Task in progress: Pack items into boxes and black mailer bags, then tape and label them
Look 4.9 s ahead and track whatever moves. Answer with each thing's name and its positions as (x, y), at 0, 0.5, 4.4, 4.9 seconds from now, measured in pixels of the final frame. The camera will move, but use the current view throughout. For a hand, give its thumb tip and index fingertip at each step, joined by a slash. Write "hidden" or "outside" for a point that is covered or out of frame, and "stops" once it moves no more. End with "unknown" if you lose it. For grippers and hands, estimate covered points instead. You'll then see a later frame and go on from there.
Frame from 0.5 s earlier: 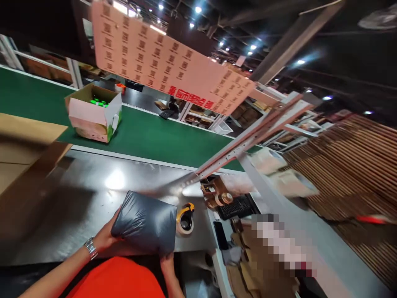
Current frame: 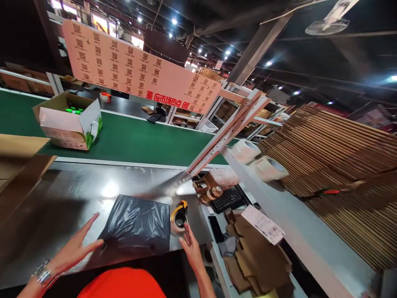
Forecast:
yellow tape dispenser with tape roll: (180, 216) (180, 216) (183, 216) (190, 222)
left hand: (101, 238)/(100, 214) (121, 240)/(111, 210) unknown
right hand: (180, 240)/(183, 223) (150, 248)/(167, 221) (175, 218)/(179, 212) (202, 219)/(196, 211)

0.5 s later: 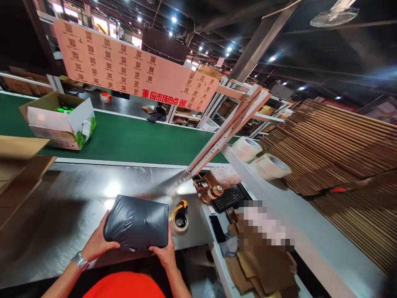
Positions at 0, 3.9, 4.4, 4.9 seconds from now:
black mailer bag parcel: (138, 223) (129, 230) stops
yellow tape dispenser with tape roll: (180, 217) (183, 216) (188, 222) (161, 249)
right hand: (149, 249)/(166, 222) (175, 219)/(179, 212) (200, 220)/(195, 211) (168, 272)/(167, 236)

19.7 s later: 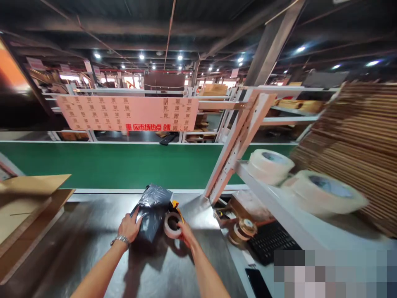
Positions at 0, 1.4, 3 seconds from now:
black mailer bag parcel: (151, 213) (145, 247) (133, 258)
yellow tape dispenser with tape roll: (174, 221) outside outside
left hand: (140, 216)/(138, 208) (136, 226)/(136, 214) (119, 268)/(121, 246)
right hand: (176, 223)/(174, 218) outside outside

